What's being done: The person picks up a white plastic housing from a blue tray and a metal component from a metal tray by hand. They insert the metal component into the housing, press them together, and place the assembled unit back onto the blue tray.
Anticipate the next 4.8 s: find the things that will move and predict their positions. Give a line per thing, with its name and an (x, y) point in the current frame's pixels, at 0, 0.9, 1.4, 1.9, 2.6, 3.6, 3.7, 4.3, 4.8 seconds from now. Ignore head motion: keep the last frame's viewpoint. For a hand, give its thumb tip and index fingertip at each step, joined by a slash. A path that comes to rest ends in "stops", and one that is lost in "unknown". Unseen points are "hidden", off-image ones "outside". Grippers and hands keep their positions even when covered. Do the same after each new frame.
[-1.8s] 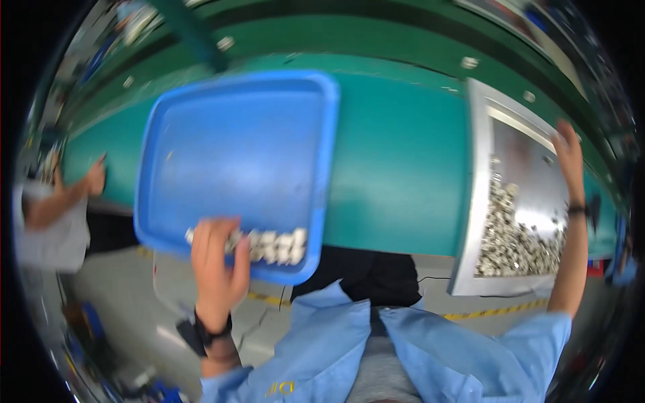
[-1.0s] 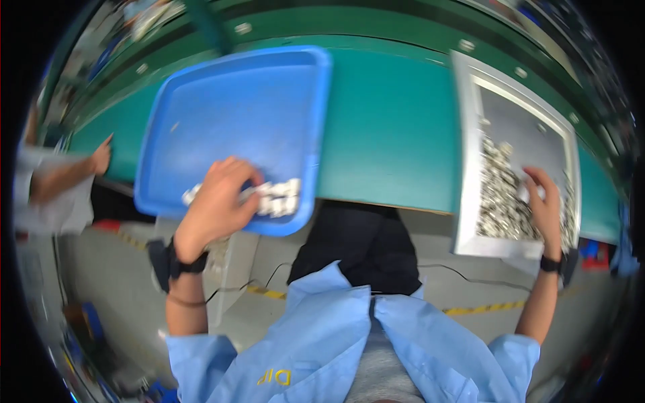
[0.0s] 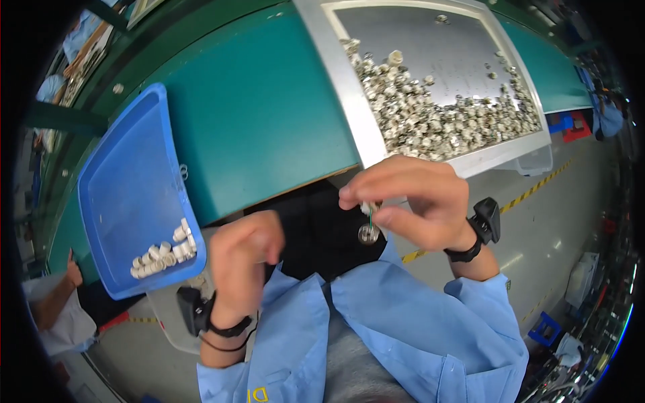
white plastic housing: hidden hidden (270, 252) (277, 262) (276, 267) (273, 253) (272, 253) (272, 269) (278, 267)
small metal and white component: (369, 220) (332, 235) (302, 243) (303, 244) (304, 249) (306, 251) (307, 249) (281, 270) (289, 269)
left hand: (262, 244)/(270, 248) (325, 242)/(319, 230) (300, 247)/(298, 233) (305, 253)/(299, 246) (306, 258)/(300, 248) (286, 264)/(278, 239) (285, 265)/(277, 239) (225, 284)/(281, 226) (253, 265)/(292, 220)
right hand: (375, 214)/(367, 191) (340, 244)/(325, 224) (311, 253)/(309, 240) (318, 247)/(312, 238) (317, 249)/(309, 241) (317, 250)/(311, 238) (317, 250)/(311, 238) (298, 266)/(291, 263) (308, 254)/(299, 256)

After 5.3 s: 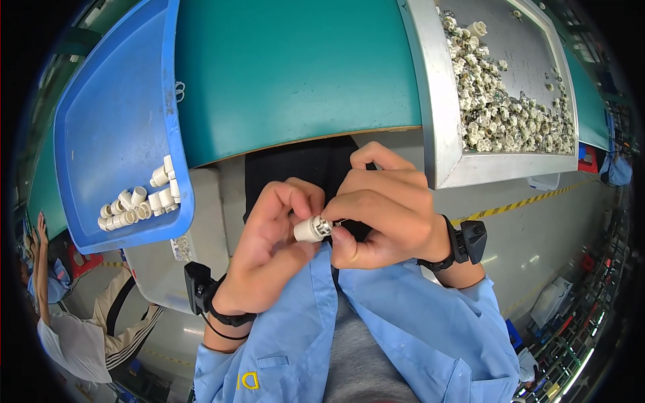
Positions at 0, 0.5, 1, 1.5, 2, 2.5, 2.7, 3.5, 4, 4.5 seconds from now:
white plastic housing: (306, 231) (319, 263) (322, 265) (323, 238) (338, 253) (319, 200) (304, 172) (306, 170) (326, 243) hidden
small metal and white component: (322, 227) (341, 257) (339, 253) (328, 224) (341, 242) (317, 186) (301, 160) (302, 161) (336, 235) hidden
left hand: (309, 242)/(313, 202) (339, 268)/(320, 243) (342, 262)/(320, 246) (335, 246)/(318, 205) (351, 256)/(362, 250) (305, 197)/(342, 201) (290, 170)/(325, 179) (284, 161)/(323, 169) (309, 242)/(338, 222) (235, 279)/(252, 177)
right hand: (336, 220)/(335, 215) (342, 264)/(346, 243) (340, 267)/(343, 241) (322, 230)/(325, 198) (326, 247)/(329, 224) (317, 212)/(319, 177) (307, 189)/(317, 153) (297, 180)/(311, 146) (334, 256)/(322, 219) outside

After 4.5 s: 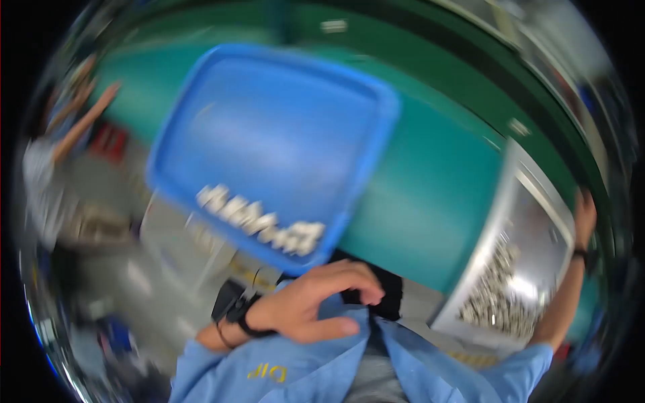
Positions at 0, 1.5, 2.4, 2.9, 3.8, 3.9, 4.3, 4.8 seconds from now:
white plastic housing: hidden (249, 215) (326, 244) (388, 311) (375, 317) (374, 317) (373, 316) (369, 315)
small metal and white component: hidden hidden (510, 299) (410, 319) (392, 328) (391, 328) stops
left hand: (351, 333)/(371, 298) (245, 218)/(246, 208) (333, 259)/(336, 229) (386, 321)/(402, 307) (381, 327)/(397, 321) (380, 327)/(394, 322) (380, 327)/(391, 319) (377, 326)/(388, 319)
right hand: (570, 185)/(572, 178) (538, 279)/(537, 282) (511, 302)/(513, 298) (412, 321)/(418, 318) (402, 331)/(403, 323) (400, 334)/(400, 325) (393, 332)/(396, 324) (393, 333)/(394, 324)

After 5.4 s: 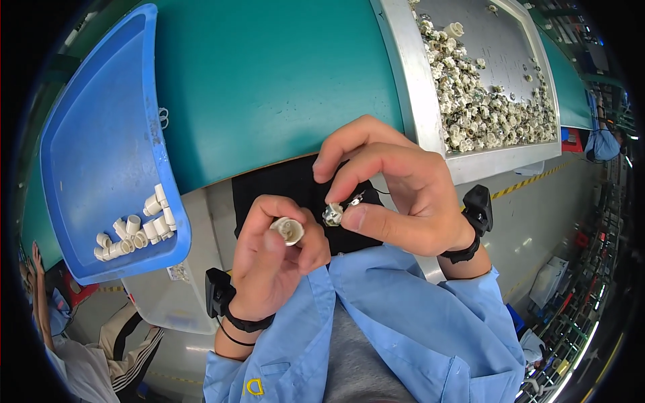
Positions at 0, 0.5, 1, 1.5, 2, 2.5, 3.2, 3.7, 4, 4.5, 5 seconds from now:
white plastic housing: (287, 231) (293, 259) (295, 260) (320, 206) (318, 244) (346, 254) (293, 180) (291, 183) (291, 174) (396, 210) outside
small metal and white component: (335, 214) (310, 261) (307, 269) (324, 193) (317, 232) (346, 242) (289, 169) (288, 175) (289, 166) (407, 207) hidden
left hand: (258, 231)/(303, 225) (259, 263)/(307, 242) (281, 259)/(306, 239) (325, 207)/(336, 206) (329, 242)/(338, 231) (361, 258)/(360, 239) (290, 179)/(314, 183) (287, 180)/(309, 189) (291, 172)/(310, 182) (364, 251)/(374, 213) (313, 289)/(334, 244)
right hand: (348, 226)/(339, 204) (318, 269)/(312, 246) (323, 267)/(310, 256) (341, 210)/(330, 185) (314, 237)/(319, 203) (328, 250)/(329, 224) (297, 193)/(298, 168) (295, 189)/(293, 166) (295, 188)/(292, 163) (410, 218)/(401, 184) outside

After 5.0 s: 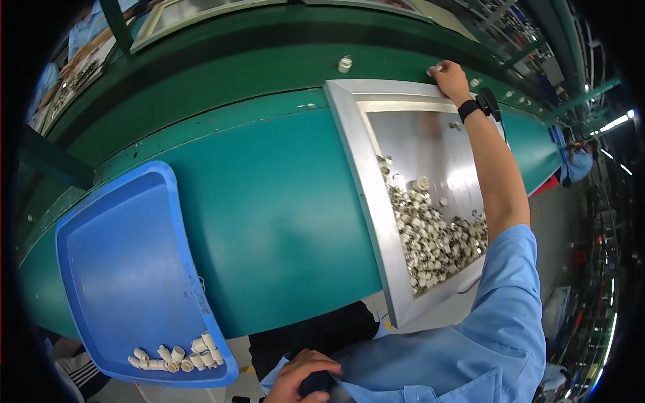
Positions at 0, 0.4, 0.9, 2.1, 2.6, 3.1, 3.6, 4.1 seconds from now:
white plastic housing: hidden hidden (140, 356) (339, 370) (322, 373) (328, 364) (327, 370) (326, 375)
small metal and white component: hidden hidden hidden (363, 364) (343, 363) (352, 362) stops
left hand: (329, 401)/(337, 369) outside/(309, 400) (130, 353)/(118, 339) (348, 370)/(362, 354) (341, 365)/(346, 350) (345, 364)/(349, 359) (358, 369)/(357, 360) (356, 367)/(353, 357)
right hand: (427, 67)/(439, 67) (465, 93)/(468, 83) (463, 213)/(461, 205) (363, 367)/(369, 359) (358, 361)/(361, 362) (366, 355)/(360, 356) (367, 363)/(365, 362) (369, 363)/(361, 363)

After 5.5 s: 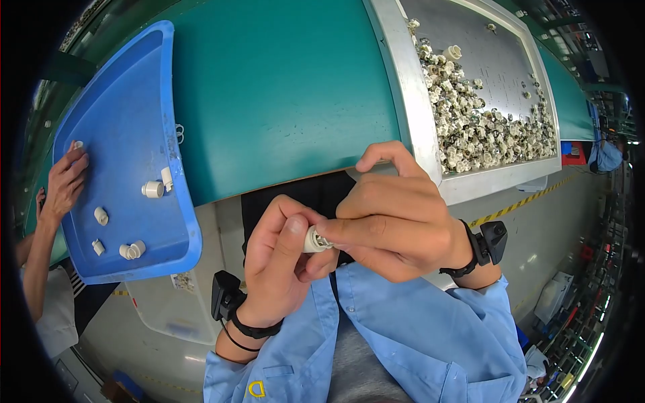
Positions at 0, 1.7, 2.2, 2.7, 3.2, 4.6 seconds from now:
white plastic housing: (313, 240) (310, 238) (301, 200) (307, 195) (306, 198) outside
small metal and white component: (324, 240) (310, 228) (299, 189) (304, 186) (303, 189) outside
left hand: (290, 214)/(317, 227) (323, 238)/(331, 241) (290, 200)/(318, 202) (292, 192)/(322, 197) (295, 191)/(322, 196) (355, 276)/(382, 242)
right hand: (341, 238)/(328, 233) (317, 238)/(306, 207) (307, 208)/(303, 172) (309, 205)/(309, 169) (305, 212)/(305, 175) (486, 8)/outside

